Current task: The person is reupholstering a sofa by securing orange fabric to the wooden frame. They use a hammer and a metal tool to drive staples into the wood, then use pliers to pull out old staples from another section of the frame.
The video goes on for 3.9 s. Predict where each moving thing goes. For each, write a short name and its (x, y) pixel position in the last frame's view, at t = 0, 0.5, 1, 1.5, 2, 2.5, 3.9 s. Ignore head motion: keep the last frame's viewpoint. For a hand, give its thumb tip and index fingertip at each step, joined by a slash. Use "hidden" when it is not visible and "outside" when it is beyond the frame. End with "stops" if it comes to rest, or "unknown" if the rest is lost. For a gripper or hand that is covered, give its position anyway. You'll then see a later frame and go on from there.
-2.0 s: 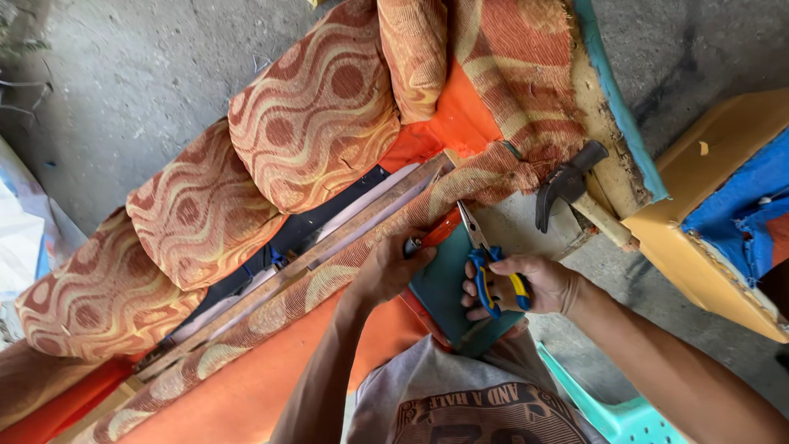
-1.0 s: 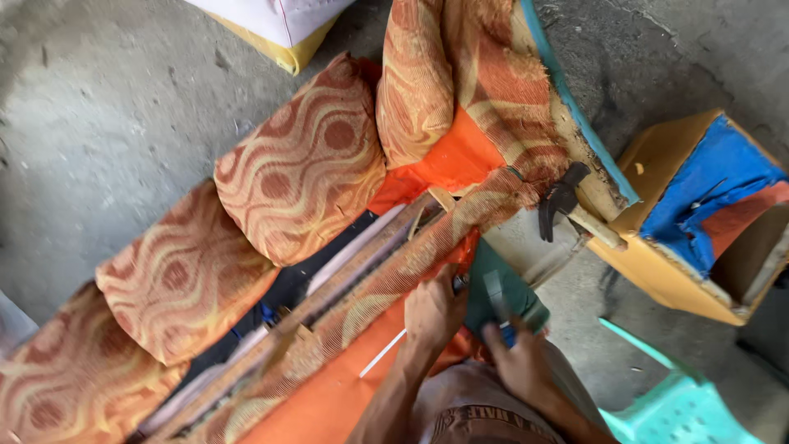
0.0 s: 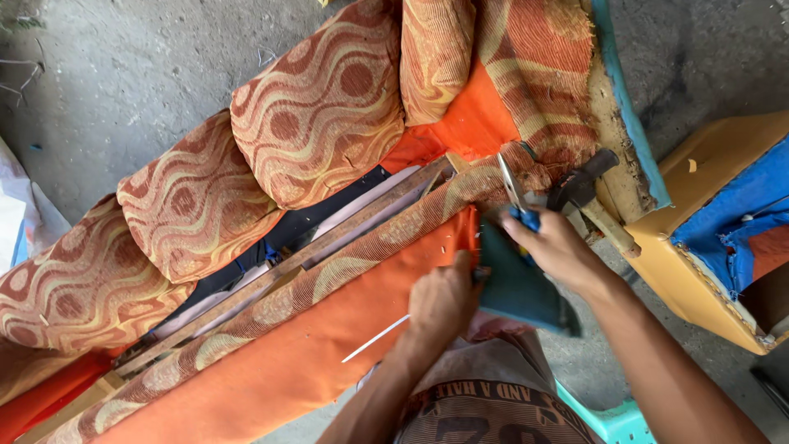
blue and yellow needle-nose pliers: (521, 212) (484, 212) (491, 212) (601, 169) (607, 115) (604, 128) (604, 128)
long dark-handled screwdriver: (419, 310) (417, 314) (419, 317) (388, 317) (335, 175) (423, 106) (456, 104)
orange fabric panel with loose end: (382, 296) (387, 289) (388, 292) (373, 297) (491, 244) stops
teal vinyl flap: (518, 286) (506, 297) (505, 300) (501, 295) (573, 230) stops
left hand: (485, 272)/(466, 267) (474, 281)/(459, 281) (478, 282)/(462, 285) (459, 277)/(437, 267) (350, 158)/(353, 163) (450, 94)/(454, 117) (481, 88)/(470, 104)
right hand: (504, 226)/(506, 237) (466, 220)/(470, 231) (480, 224)/(479, 227) (573, 198)/(585, 196) (610, 147)/(633, 113) (508, 296)/(496, 257) (560, 266)/(562, 239)

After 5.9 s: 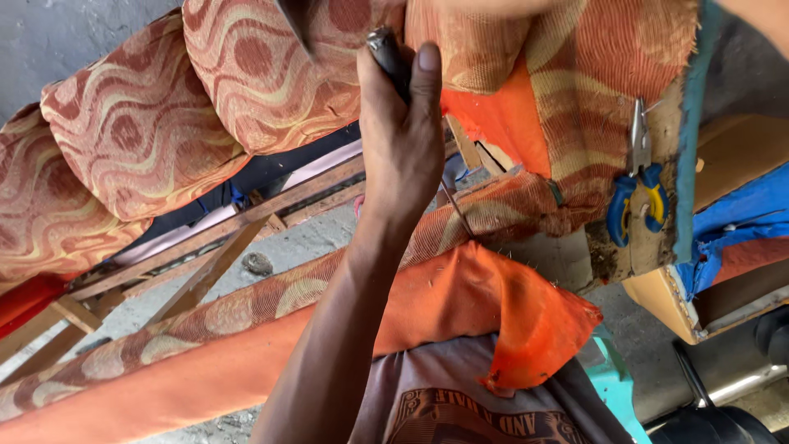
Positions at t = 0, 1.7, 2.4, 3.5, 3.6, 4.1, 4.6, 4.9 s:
long dark-handled screwdriver: (404, 92) (394, 233) outside (423, 290) (416, 291) (382, 346) (427, 281) (402, 327)
claw hammer with wooden handle: (296, 22) hidden (572, 274) (644, 235) (640, 221) (652, 231) stops
orange fabric panel with loose end: (462, 302) (462, 302) (462, 302) (400, 331) (396, 326) (374, 331) (405, 348) (384, 302)
teal vinyl flap: (601, 313) (601, 313) (601, 313) (601, 313) (601, 313) (509, 314) (504, 357) (491, 354)
left hand: (430, 44)/(411, 61) (435, 215)/(418, 236) outside/(481, 426) (528, 308)/(516, 244) (520, 306)/(505, 267) (465, 342)/(478, 294) (468, 280)/(441, 304) (465, 295)/(459, 306)
right hand: (360, 42)/(343, 14) (524, 12)/outside (555, 262)/(573, 225) (599, 219)/(637, 201) (599, 211)/(634, 192) (498, 243)/(491, 243) (460, 256)/(459, 258) (464, 250)/(460, 266)

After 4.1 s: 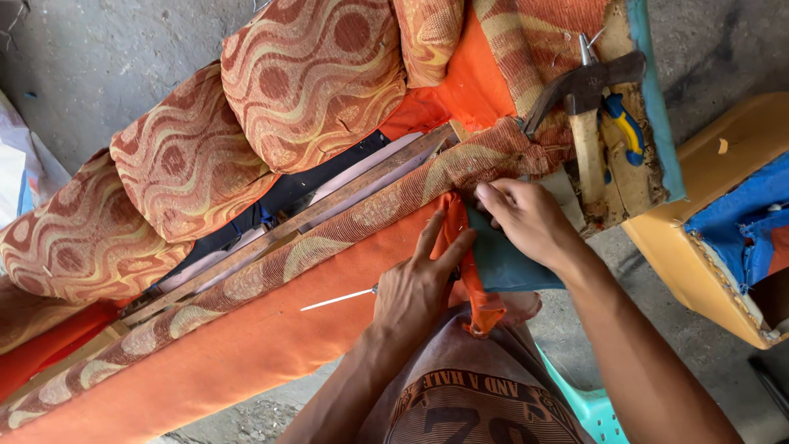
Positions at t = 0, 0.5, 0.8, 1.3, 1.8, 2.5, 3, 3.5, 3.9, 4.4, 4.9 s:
blue and yellow needle-nose pliers: (611, 106) (611, 106) (611, 106) (611, 106) (611, 106) (611, 106) (623, 107) (747, 119) (517, 249) (488, 259) (484, 255)
long dark-handled screwdriver: (380, 289) (420, 228) (400, 275) (428, 252) (406, 269) (329, 279) (343, 276) (345, 274) (348, 273) (366, 242) (364, 241)
orange fabric panel with loose end: (370, 271) (404, 296) (384, 256) (365, 265) (354, 270) (354, 311) (350, 322) (345, 322) (340, 323) (327, 326) (331, 323)
teal vinyl flap: (505, 261) (506, 306) (493, 305) (480, 311) (464, 315) (447, 295) (445, 298) (444, 294) (443, 296) (436, 299) (432, 297)
left hand: (461, 286)/(467, 233) (456, 220)/(437, 254) (457, 239)/(454, 255) (447, 255)/(436, 269) (424, 268)/(415, 273) (398, 252)/(383, 256) (401, 252)/(390, 245) (397, 250)/(388, 245) (397, 250)/(384, 247) (389, 248)/(376, 251) (388, 247)/(376, 247)
right hand: (486, 189)/(484, 198) (453, 209)/(456, 218) (457, 204)/(457, 225) (453, 203)/(450, 225) (439, 215)/(446, 242) (605, 167)/(625, 147) (654, 115)/(671, 95) (752, 120)/(733, 118) (527, 256)/(513, 245) (491, 267)/(482, 264) (486, 253)/(476, 255)

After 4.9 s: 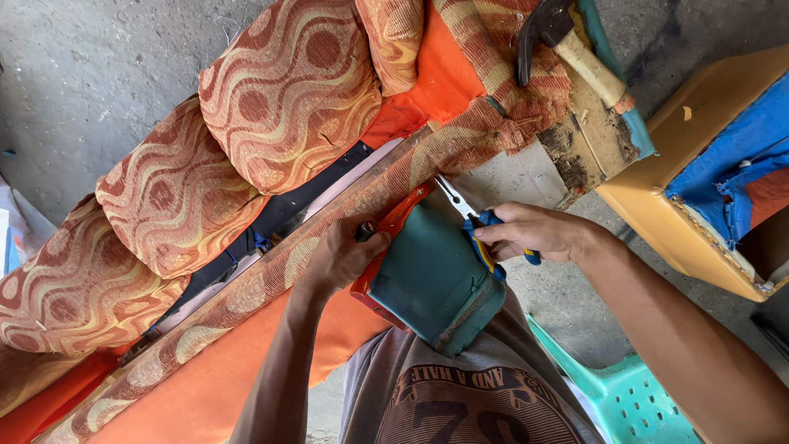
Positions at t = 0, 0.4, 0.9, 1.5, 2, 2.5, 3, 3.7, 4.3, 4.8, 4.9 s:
blue and yellow needle-nose pliers: (477, 223) (472, 220) (445, 226) (672, 317) (572, 272) (590, 249) (590, 231) (535, 115) (568, 119) stops
long dark-handled screwdriver: (361, 234) (352, 234) (348, 217) (363, 227) (365, 238) (365, 263) (363, 304) (434, 235) (359, 175) stops
orange fabric panel with loose end: (339, 321) (346, 313) (374, 216) (355, 288) (375, 301) (315, 350) (326, 331) (410, 220) (420, 241) stops
teal vinyl flap: (434, 279) (444, 290) (416, 286) (425, 285) (460, 300) (497, 318) (528, 318) (526, 260) (579, 226) (628, 194) hidden
left hand: (385, 236)/(373, 239) (375, 238)/(366, 246) (370, 221)/(366, 227) (383, 231)/(379, 225) (388, 232)/(374, 234) (387, 251)/(370, 265) (415, 243)/(397, 250) (463, 234)/(439, 227) (394, 163)/(385, 162) unknown
right hand: (479, 231)/(471, 236) (457, 237)/(463, 249) (436, 228)/(444, 245) (616, 310)/(634, 305) (571, 286)/(567, 271) (580, 272)/(561, 254) (569, 244)/(560, 229) (514, 120)/(560, 78) (505, 162)/(516, 129) (467, 202)/(446, 169) (454, 201)/(431, 174)

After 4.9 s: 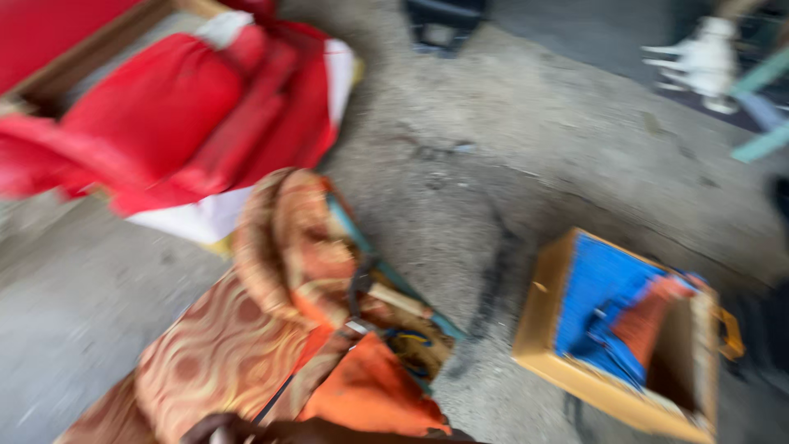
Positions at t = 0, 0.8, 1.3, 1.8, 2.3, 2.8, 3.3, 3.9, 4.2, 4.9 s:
long dark-handled screwdriver: (253, 422) (315, 329) (327, 322) (284, 356) (262, 379) (281, 337) (269, 342) (238, 341) (249, 354) (267, 362)
left hand: (228, 413)/(214, 393) (321, 410)/(299, 401) (283, 413)/(263, 400) (294, 398)/(286, 400) (298, 399)/(288, 402) (303, 397)/(297, 402) (295, 393)/(297, 400) (291, 390)/(295, 397) (275, 392)/(275, 392) (307, 397)/(304, 395)
right hand: (302, 424)/(284, 408) (298, 310)/(300, 319) (324, 301)/(322, 312) (284, 345)/(298, 348) (246, 368)/(267, 359) (253, 301)/(263, 305) (258, 300)/(273, 322) (218, 323)/(237, 333) (219, 315)/(236, 324) (269, 341)/(283, 350)

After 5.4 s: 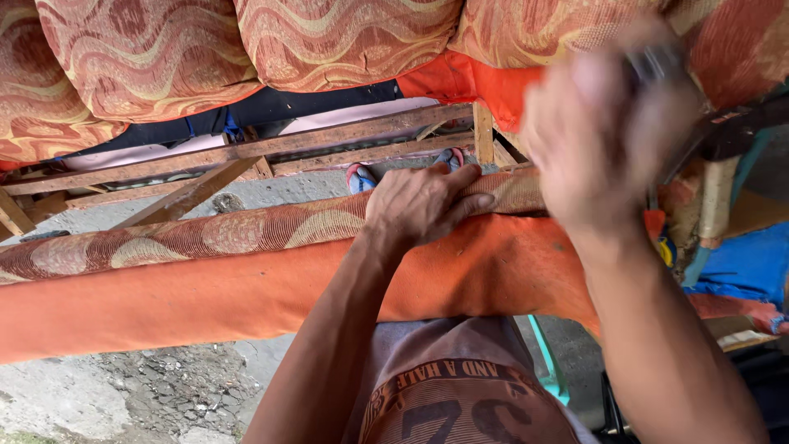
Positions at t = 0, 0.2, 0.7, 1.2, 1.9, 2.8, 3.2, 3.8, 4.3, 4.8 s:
long dark-handled screwdriver: (616, 92) (500, 41) (511, 62) (561, 81) (650, 217) (544, 92) (584, 280) (609, 246) (583, 123) (526, 101)
left hand: (486, 200)/(468, 182) (479, 184)/(461, 175) (489, 193)/(456, 155) (488, 193)/(448, 170) (492, 192)/(463, 186) (489, 192)/(462, 173) (493, 200)/(460, 177) (495, 200)/(460, 185) (542, 198)/(529, 164) (522, 145)/(506, 142)
right hand: (579, 73)/(566, 103) outside/(496, 26) outside/(504, 1) outside/(559, 22) (644, 240)/(615, 192) (533, 66)/(533, 107) (614, 345)/(645, 339) (667, 301)/(646, 292) (592, 140)/(588, 136) (695, 184)/(757, 150)

